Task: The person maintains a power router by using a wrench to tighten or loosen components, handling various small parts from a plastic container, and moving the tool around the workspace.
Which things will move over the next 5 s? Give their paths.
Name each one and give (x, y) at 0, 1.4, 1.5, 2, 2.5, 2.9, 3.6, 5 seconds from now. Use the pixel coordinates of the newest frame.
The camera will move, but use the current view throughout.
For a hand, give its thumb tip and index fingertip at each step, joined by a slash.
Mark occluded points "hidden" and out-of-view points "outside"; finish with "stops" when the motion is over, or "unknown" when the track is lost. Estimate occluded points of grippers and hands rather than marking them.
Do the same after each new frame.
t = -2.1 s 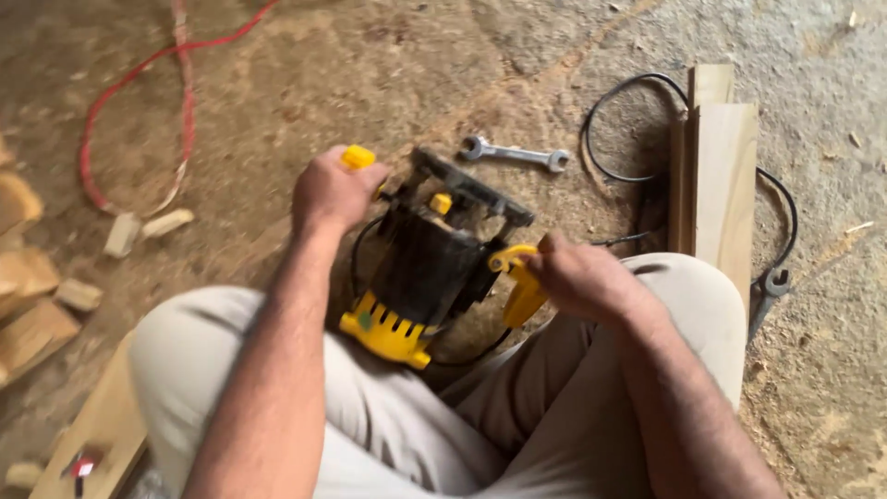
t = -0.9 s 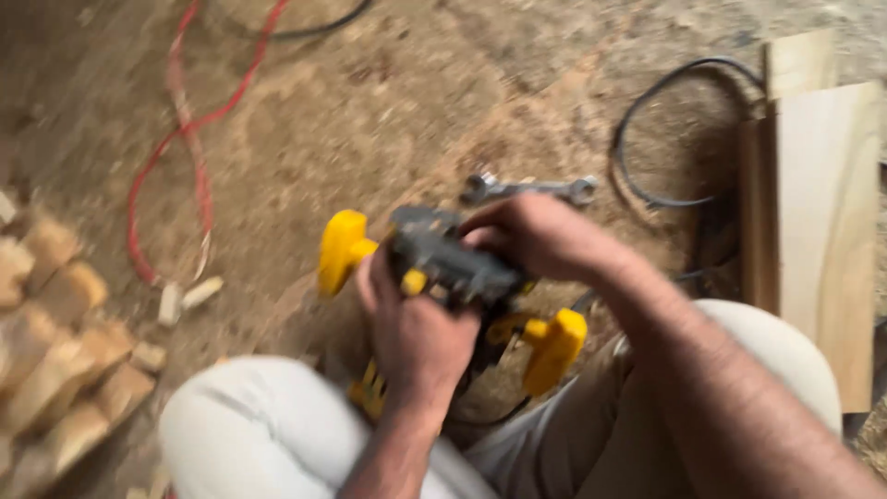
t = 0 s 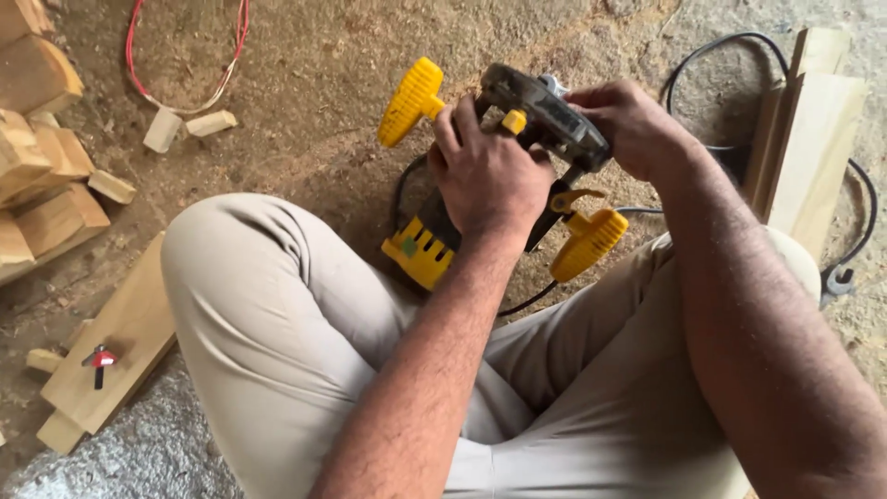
yellow and black power router: (485, 187) (485, 182) (484, 182) (486, 181) (484, 181) (487, 181) (496, 171) (487, 192)
left hand: (535, 147)/(501, 134) (539, 146)/(499, 135) (540, 145)/(499, 136) (534, 152)/(499, 135) (536, 152)/(499, 145) (542, 144)/(497, 127) (546, 147)/(506, 113) (420, 123)/(388, 95)
right hand: (564, 113)/(551, 109) (567, 109)/(550, 107) (567, 109)/(549, 107) (567, 109)/(551, 105) (569, 109)/(551, 106) (567, 107)/(549, 107) (586, 104)/(577, 96) (554, 236)/(565, 210)

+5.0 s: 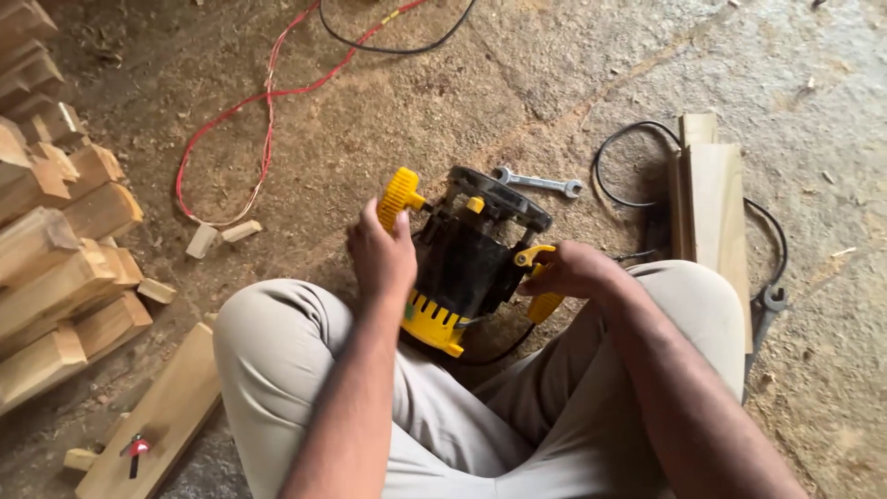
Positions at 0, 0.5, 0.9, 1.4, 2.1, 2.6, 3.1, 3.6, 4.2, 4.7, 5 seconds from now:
yellow and black power router: (464, 261) (451, 259) (429, 254) (343, 258) (395, 265) (456, 256) (456, 247) stops
left hand: (405, 214)/(379, 196) (527, 332)/(522, 270) (492, 290)/(459, 247) (331, 294)/(293, 265) (316, 270)/(296, 258) (394, 199)/(384, 205) (395, 197)/(384, 191) (478, 207)/(456, 226) (479, 185)/(457, 228) (478, 186)/(459, 229) (476, 192)/(456, 228)
right hand: (525, 290)/(533, 269) (520, 289)/(535, 279) (538, 214)/(526, 220) (383, 192)/(369, 203) (465, 182)/(466, 184) (543, 218)/(543, 220) (536, 216)/(546, 222) (510, 148)/(507, 146) (465, 160)/(455, 168) (468, 162)/(457, 169) (467, 154)/(459, 162)

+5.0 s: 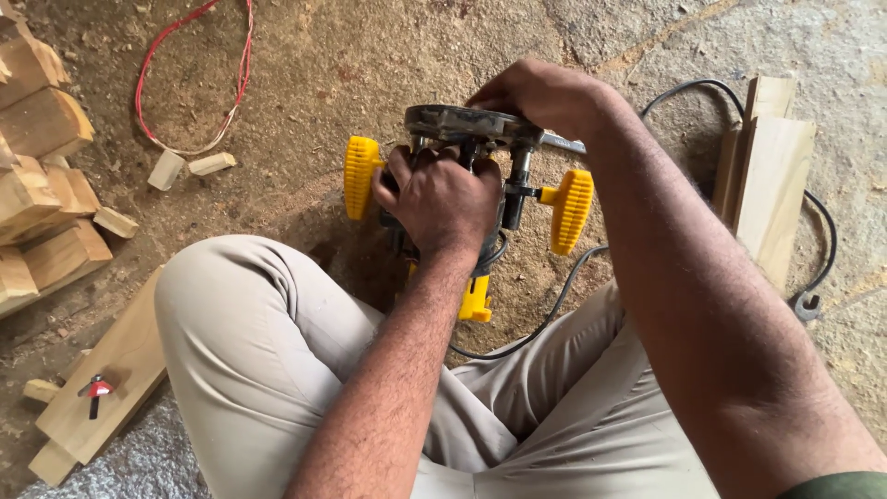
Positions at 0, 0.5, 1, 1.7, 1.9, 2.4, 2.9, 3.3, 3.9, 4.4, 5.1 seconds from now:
small silver wrench: (561, 143) (561, 143) (561, 143) (580, 148) (665, 142) (525, 181) (522, 174) (479, 161) (440, 163) (416, 155) (416, 155)
long dark wrench: (805, 306) (805, 306) (805, 306) (805, 306) (805, 306) (805, 306) (805, 306) (805, 306) (805, 306) (805, 306) (793, 322)
left hand: (492, 149)/(463, 189) (443, 175)/(450, 160) (369, 191)/(374, 170) (386, 173)/(386, 156) (387, 171)/(371, 148) (395, 171)/(376, 153) (401, 173)/(379, 154) (391, 168)/(374, 150) (335, 134)/(353, 130) (384, 141)/(381, 157) (596, 268)/(608, 246)
right hand: (488, 98)/(476, 107) (856, 312)/(852, 309) (785, 340)/(811, 341) (604, 161)/(611, 158) (669, 181)/(672, 158) (580, 199)/(568, 180) (559, 189)/(546, 172) (482, 168)/(471, 152) (370, 173)/(364, 148) (824, 354)/(821, 355) (745, 385)/(742, 385)

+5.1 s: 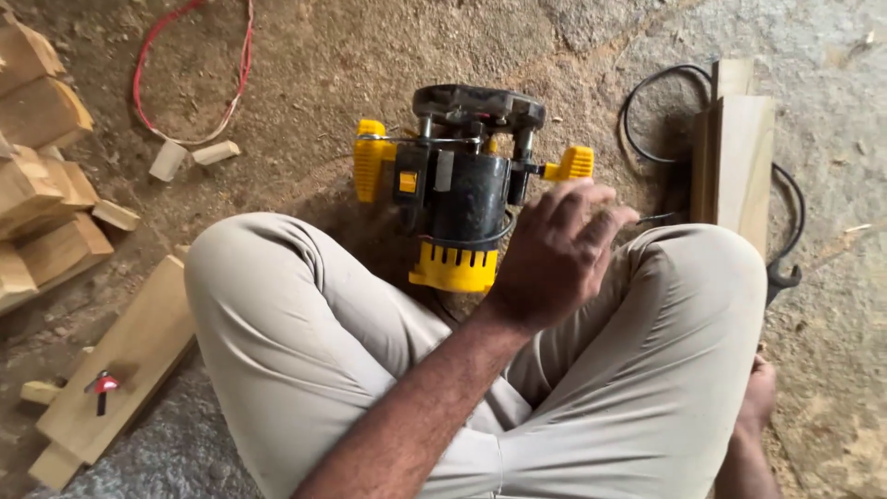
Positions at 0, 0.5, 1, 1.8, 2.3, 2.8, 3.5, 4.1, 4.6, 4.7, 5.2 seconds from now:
small silver wrench: (416, 139) (416, 139) (427, 144) (412, 147) (405, 149) (359, 142) (433, 132) (433, 132) (411, 141) (406, 140) (413, 133)
long dark wrench: (776, 288) (835, 271) (560, 180) (525, 138) (512, 147) (465, 136) (414, 124) (337, 115) (307, 110) (315, 106) (317, 91)
left hand: (609, 238)/(621, 216) (532, 195)/(538, 183) (431, 166)/(427, 152) (436, 162)/(425, 149) (437, 165)/(432, 152) (459, 156)/(423, 134) (417, 110)/(411, 118) (305, 88)/(323, 103) (269, 92)/(287, 98) (278, 90)/(295, 96) (305, 74)/(307, 68)
right hand: (733, 355)/(729, 357) (847, 312)/(847, 308) (614, 191)/(616, 180) (567, 144)/(562, 138) (554, 149)/(549, 136) (418, 141)/(400, 120) (506, 197)/(506, 178) (499, 180)/(501, 166) (449, 165)/(472, 151) (448, 165)/(470, 151) (465, 160)/(482, 146)

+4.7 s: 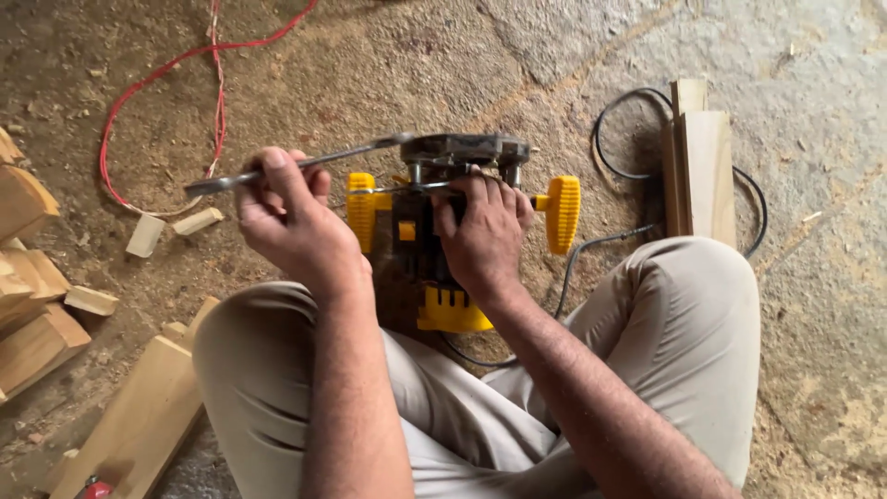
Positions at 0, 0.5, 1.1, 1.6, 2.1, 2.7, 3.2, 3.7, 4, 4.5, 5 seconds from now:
long dark wrench: (302, 162) (307, 148) (561, 194) (565, 174) (527, 170) (491, 149) (531, 171) (524, 161) (548, 176) (538, 179) (534, 172)
left hand: (266, 153)/(282, 155) (298, 137)/(296, 130) (623, 206)/(627, 174) (386, 171)/(361, 156) (395, 174)/(344, 176) stops
right hand: (439, 201)/(457, 184) (458, 195)/(471, 179) (658, 209)/(664, 203) (594, 178)/(595, 177) (542, 178)/(541, 159) (495, 145)/(488, 138) (567, 167)/(572, 161) (566, 158)/(574, 153) (590, 183)/(601, 173) (586, 183)/(593, 175) (584, 178)/(593, 169)

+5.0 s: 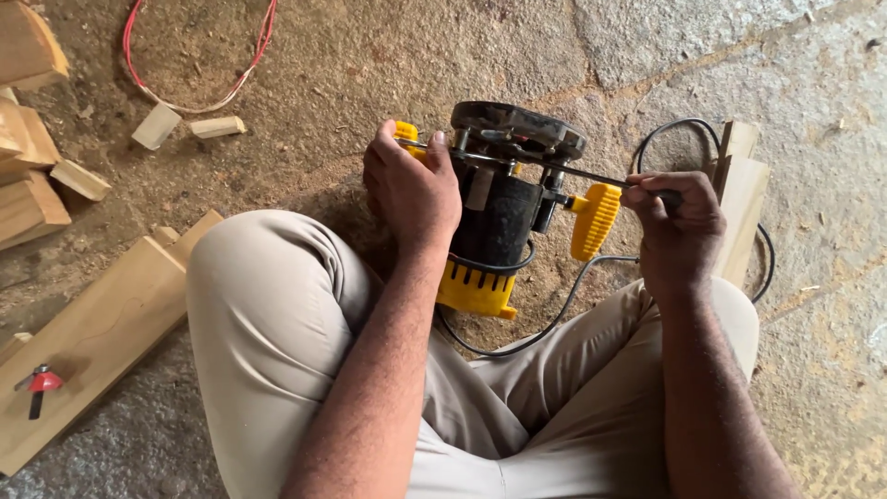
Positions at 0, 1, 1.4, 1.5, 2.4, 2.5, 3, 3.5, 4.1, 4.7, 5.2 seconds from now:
yellow and black power router: (492, 212) (484, 211) (485, 206) (480, 211) (482, 193) (486, 198) (488, 207) (477, 213) (501, 211) (493, 210) (489, 208)
small silver wrench: (457, 152) (395, 146) (408, 148) (411, 149) (438, 154) (438, 154) (438, 154) (438, 154) (454, 152) (448, 151) (443, 148)
long dark wrench: (585, 173) (437, 150) (499, 139) (463, 141) (405, 133) (404, 135) (421, 128) (564, 119) (715, 220) (654, 216) (621, 184)
left hand: (440, 137)/(389, 123) (420, 145)/(368, 134) (530, 224)/(483, 177) (526, 222)/(479, 174) (535, 199)/(476, 150) (534, 203)/(474, 157) (532, 211)/(479, 167) (534, 209)/(478, 167) (475, 154)/(392, 126) (465, 153)/(382, 124) (457, 150)/(377, 124)
right hand: (633, 192)/(647, 186) (436, 148)/(444, 121) (392, 134)/(388, 121) (361, 134)/(370, 133) (260, 83)/(300, 42) (266, 93)/(298, 53) (363, 132)/(358, 118) (553, 133)/(551, 100) (738, 237)/(794, 238) (678, 230)/(723, 236) (666, 189)/(673, 190)

